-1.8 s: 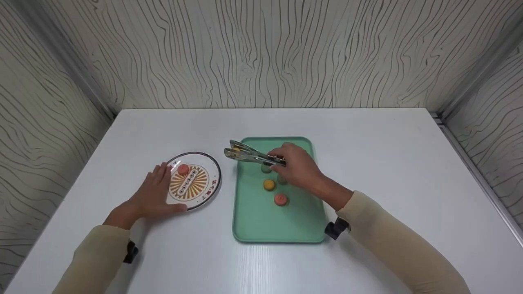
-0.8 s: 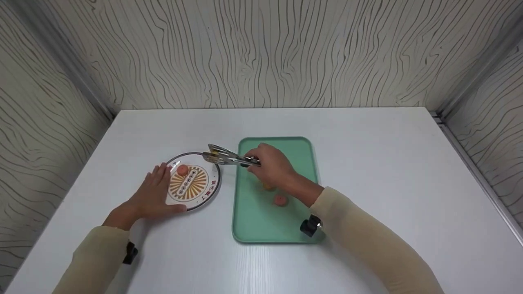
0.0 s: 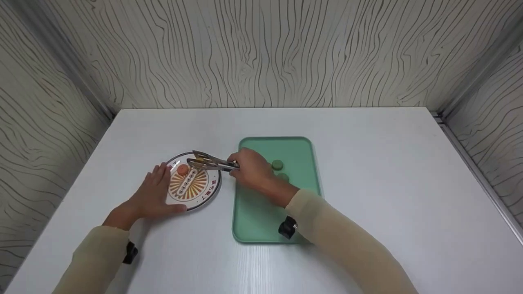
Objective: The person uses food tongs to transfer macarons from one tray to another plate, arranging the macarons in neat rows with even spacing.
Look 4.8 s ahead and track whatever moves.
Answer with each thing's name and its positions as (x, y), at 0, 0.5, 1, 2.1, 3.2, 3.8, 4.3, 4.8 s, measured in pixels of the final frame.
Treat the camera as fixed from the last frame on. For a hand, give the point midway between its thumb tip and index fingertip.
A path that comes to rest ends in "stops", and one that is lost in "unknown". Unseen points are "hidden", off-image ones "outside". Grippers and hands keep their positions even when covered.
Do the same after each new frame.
metal food tongs: (217, 164) (217, 166) (215, 169) (212, 169) (222, 169) (228, 171) (233, 171) (239, 168)
right hand: (237, 174) (235, 177) (233, 179) (232, 180) (242, 180) (247, 180) (252, 182) (258, 179)

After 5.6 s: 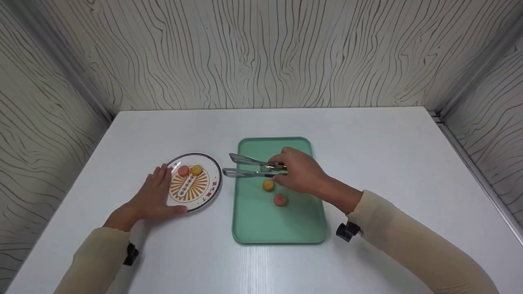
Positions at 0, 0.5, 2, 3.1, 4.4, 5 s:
metal food tongs: (257, 167) (272, 171) (307, 197) (304, 200) stops
right hand: (278, 180) (290, 183) (324, 207) (321, 209) stops

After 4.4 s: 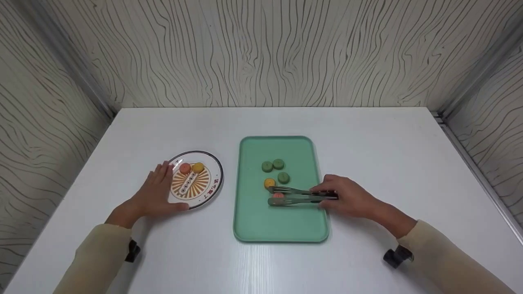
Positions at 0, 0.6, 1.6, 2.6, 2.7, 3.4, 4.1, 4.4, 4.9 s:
metal food tongs: (304, 197) (304, 196) (302, 193) (297, 182) (296, 182) (288, 171) (281, 164) (274, 163) (260, 160)
pink macaron: (279, 197) (277, 196) (276, 192) (271, 181) (270, 180) (262, 168) (255, 162) (249, 161) (236, 158)
right hand: (320, 206) (320, 205) (319, 202) (315, 193) (314, 192) (307, 182) (299, 175) (293, 173) (280, 169)

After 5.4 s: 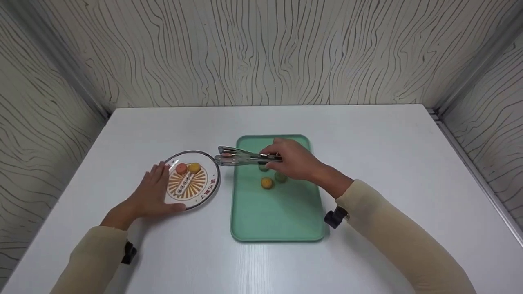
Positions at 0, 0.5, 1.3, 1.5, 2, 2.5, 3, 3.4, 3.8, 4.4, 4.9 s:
metal food tongs: (249, 158) (240, 157) (229, 161) (229, 161) (228, 163) (227, 163) (226, 164) (226, 164) (226, 165) (233, 164) (241, 161)
pink macaron: (226, 156) (219, 155) (211, 160) (210, 160) (210, 162) (207, 163) stops
right hand: (269, 169) (261, 168) (249, 171) (248, 172) (247, 172) (246, 172) (246, 172) (245, 173) (245, 173) (250, 172) (259, 170)

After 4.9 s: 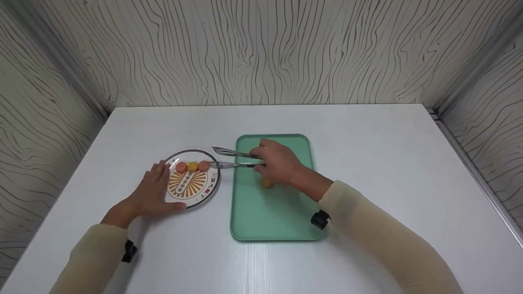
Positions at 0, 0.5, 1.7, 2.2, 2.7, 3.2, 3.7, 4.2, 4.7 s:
metal food tongs: (240, 160) (250, 160) (285, 166) (296, 169) (305, 174) stops
right hand: (259, 169) (269, 169) (303, 177) (316, 182) (323, 187) stops

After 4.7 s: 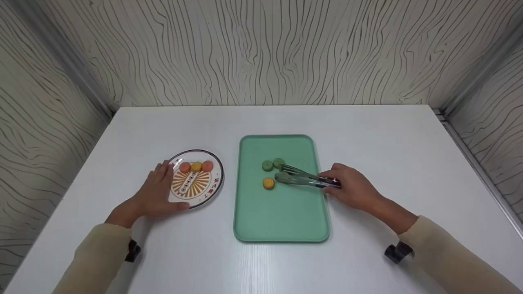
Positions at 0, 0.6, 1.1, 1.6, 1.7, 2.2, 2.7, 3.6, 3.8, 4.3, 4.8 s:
metal food tongs: (309, 179) (308, 179) (308, 178) (309, 173) (308, 172) (308, 169) (304, 166) (288, 164) (283, 164) (276, 163) (266, 161)
green macaron: (284, 176) (283, 175) (283, 174) (283, 169) (283, 168) (281, 164) (278, 161) (261, 159) (257, 159) (250, 159) (241, 158)
right hand: (327, 192) (327, 191) (326, 191) (328, 187) (328, 186) (327, 182) (324, 179) (306, 177) (303, 177) (295, 176) (288, 173)

